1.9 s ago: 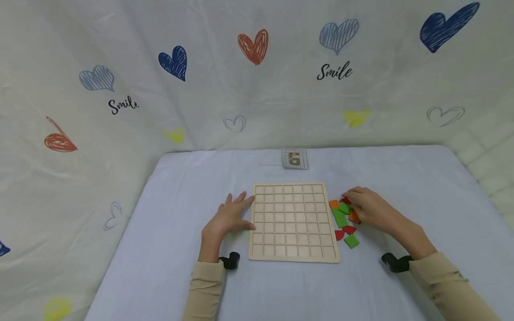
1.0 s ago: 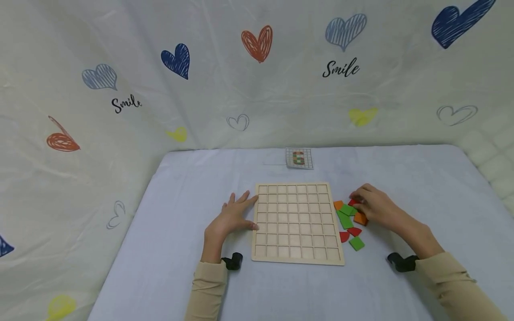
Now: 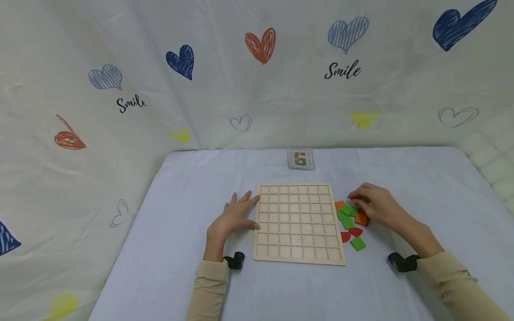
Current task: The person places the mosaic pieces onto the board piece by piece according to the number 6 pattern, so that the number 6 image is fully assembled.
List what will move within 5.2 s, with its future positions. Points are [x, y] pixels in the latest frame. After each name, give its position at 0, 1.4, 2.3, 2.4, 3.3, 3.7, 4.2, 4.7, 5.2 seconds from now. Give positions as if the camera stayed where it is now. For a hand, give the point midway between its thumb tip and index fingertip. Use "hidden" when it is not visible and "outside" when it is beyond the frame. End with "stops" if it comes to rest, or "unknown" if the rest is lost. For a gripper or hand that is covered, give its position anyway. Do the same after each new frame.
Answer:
red quarter-circle mosaic piece: [354, 199] [316, 197] [306, 198] stops
right hand: [359, 203] [320, 200] [310, 199] [310, 199] [331, 199] [344, 203] [359, 211] [364, 219] [363, 214]

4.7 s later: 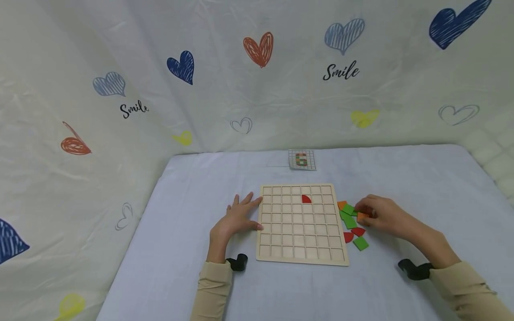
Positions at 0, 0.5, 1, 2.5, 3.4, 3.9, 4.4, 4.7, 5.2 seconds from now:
orange square mosaic piece: [363, 217] [362, 212] [352, 207] [313, 198] [298, 197] stops
right hand: [365, 218] [364, 213] [359, 208] [322, 199] [306, 199] [304, 200] [311, 200] [322, 199] [339, 196]

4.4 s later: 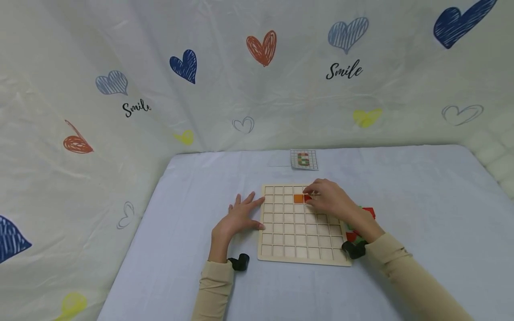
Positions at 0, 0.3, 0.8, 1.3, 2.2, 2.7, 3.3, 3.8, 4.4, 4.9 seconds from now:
right hand: [313, 200] [324, 199] [342, 196] [349, 206] [353, 209] [354, 210] [372, 213] [379, 217] stops

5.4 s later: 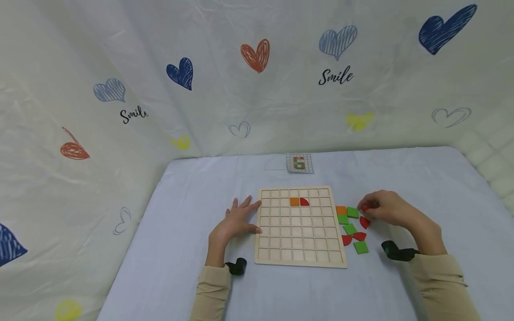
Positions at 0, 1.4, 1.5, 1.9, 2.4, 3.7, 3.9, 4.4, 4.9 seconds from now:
red quarter-circle mosaic piece: [365, 208] [313, 199] [309, 198] [298, 201] [286, 202] stops
right hand: [369, 213] [320, 199] [317, 199] [305, 200] [292, 200] [287, 204] [288, 203] [302, 199] [327, 203]

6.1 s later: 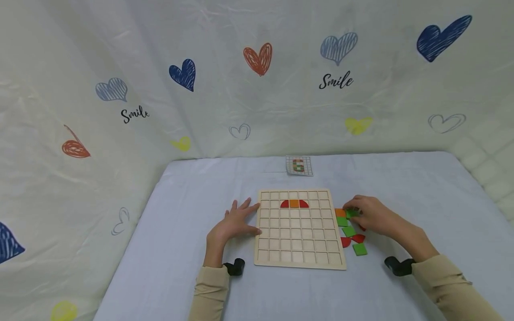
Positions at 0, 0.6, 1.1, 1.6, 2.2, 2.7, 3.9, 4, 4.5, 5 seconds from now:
green square mosaic piece: [352, 213] [351, 211] [345, 210] [328, 208] [309, 208] [295, 212] [285, 213] stops
right hand: [353, 217] [353, 213] [351, 212] [334, 210] [315, 209] [301, 213] [292, 214] stops

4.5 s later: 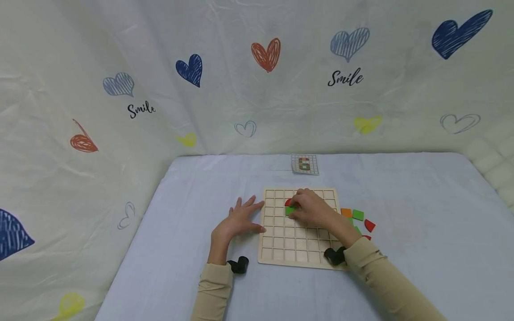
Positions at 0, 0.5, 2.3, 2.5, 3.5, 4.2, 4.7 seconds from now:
orange square mosaic piece: [346, 213] [346, 213] [346, 213] [346, 213] [347, 212] [341, 211] [326, 209]
right hand: [296, 214] [299, 213] [357, 217] [356, 216] [349, 214] [348, 210] [335, 211]

